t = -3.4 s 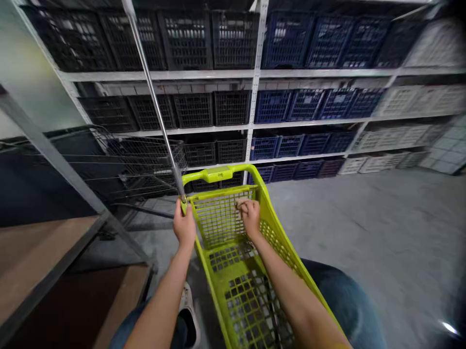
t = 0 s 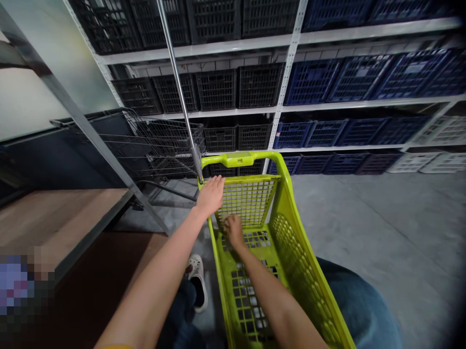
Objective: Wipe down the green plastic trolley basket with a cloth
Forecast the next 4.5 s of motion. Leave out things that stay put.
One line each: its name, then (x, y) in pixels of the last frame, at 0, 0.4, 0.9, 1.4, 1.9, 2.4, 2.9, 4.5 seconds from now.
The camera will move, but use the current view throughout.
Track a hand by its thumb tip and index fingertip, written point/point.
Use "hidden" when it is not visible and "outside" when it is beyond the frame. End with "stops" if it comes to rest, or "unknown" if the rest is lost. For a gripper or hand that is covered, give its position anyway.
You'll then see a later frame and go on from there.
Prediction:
green plastic shopping trolley: (255, 250) (256, 253) (251, 253) (248, 251) (247, 250) (245, 251) (251, 250) (251, 261)
beige cloth: hidden (250, 205) (245, 209) (247, 220) (255, 196) (263, 187) (224, 232) (232, 224)
left hand: (219, 195)/(225, 179) (219, 194)/(226, 179) (215, 196)/(222, 181) (215, 196)/(221, 181) (214, 197)/(220, 182) (214, 197)/(220, 183) (212, 197)/(219, 183) (196, 205)/(185, 194)

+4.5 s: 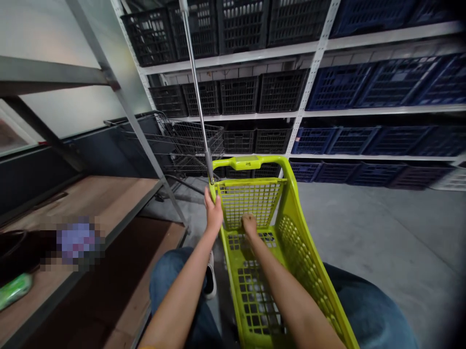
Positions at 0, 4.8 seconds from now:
beige cloth: (245, 219) (236, 233)
right hand: (243, 214)/(241, 216) (233, 237)/(234, 236)

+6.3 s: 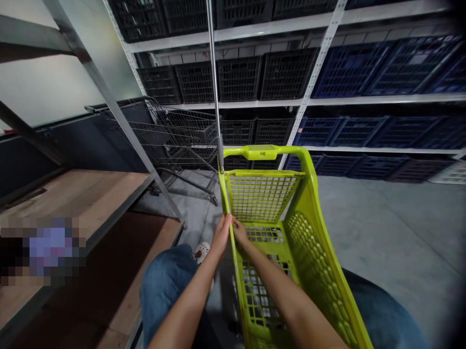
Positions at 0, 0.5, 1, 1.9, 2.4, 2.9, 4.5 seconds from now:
beige cloth: (234, 222) (234, 192) (235, 222) (232, 221) (231, 212) (236, 247) (232, 232)
right hand: (228, 218)/(228, 217) (231, 197)/(230, 193) (231, 224)/(230, 224) (230, 227)/(230, 225) (228, 216)/(228, 213) (233, 249)/(232, 247) (228, 229)/(228, 228)

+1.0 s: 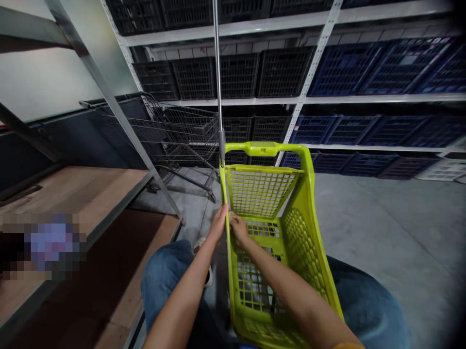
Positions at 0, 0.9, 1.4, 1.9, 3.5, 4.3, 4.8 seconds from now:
beige cloth: (232, 217) (230, 215) (229, 206) (234, 239) (230, 226) (228, 208) (229, 213)
right hand: (228, 218)/(228, 219) (228, 221)/(228, 219) (226, 210)/(226, 207) (231, 240)/(230, 239) (226, 223)/(226, 223) (226, 211)/(226, 208) (225, 217)/(226, 215)

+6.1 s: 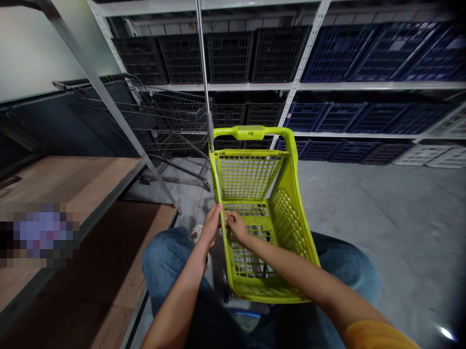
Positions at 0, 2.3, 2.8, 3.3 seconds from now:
beige cloth: hidden (225, 207) (226, 195) hidden

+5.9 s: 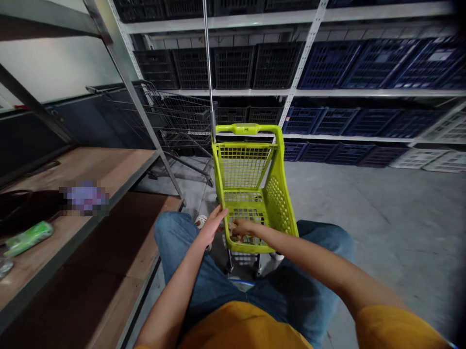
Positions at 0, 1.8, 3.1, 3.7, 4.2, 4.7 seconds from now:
beige cloth: (235, 231) (238, 245) (259, 252) (265, 253) (272, 253) (271, 257)
left hand: (228, 208)/(228, 202) (239, 188)/(238, 176) (239, 202)/(238, 200) stops
right hand: (229, 236)/(229, 229) (248, 252)/(237, 250) (257, 261)/(253, 261) (271, 256)/(264, 258) (279, 257)/(271, 260) (276, 263)/(265, 257)

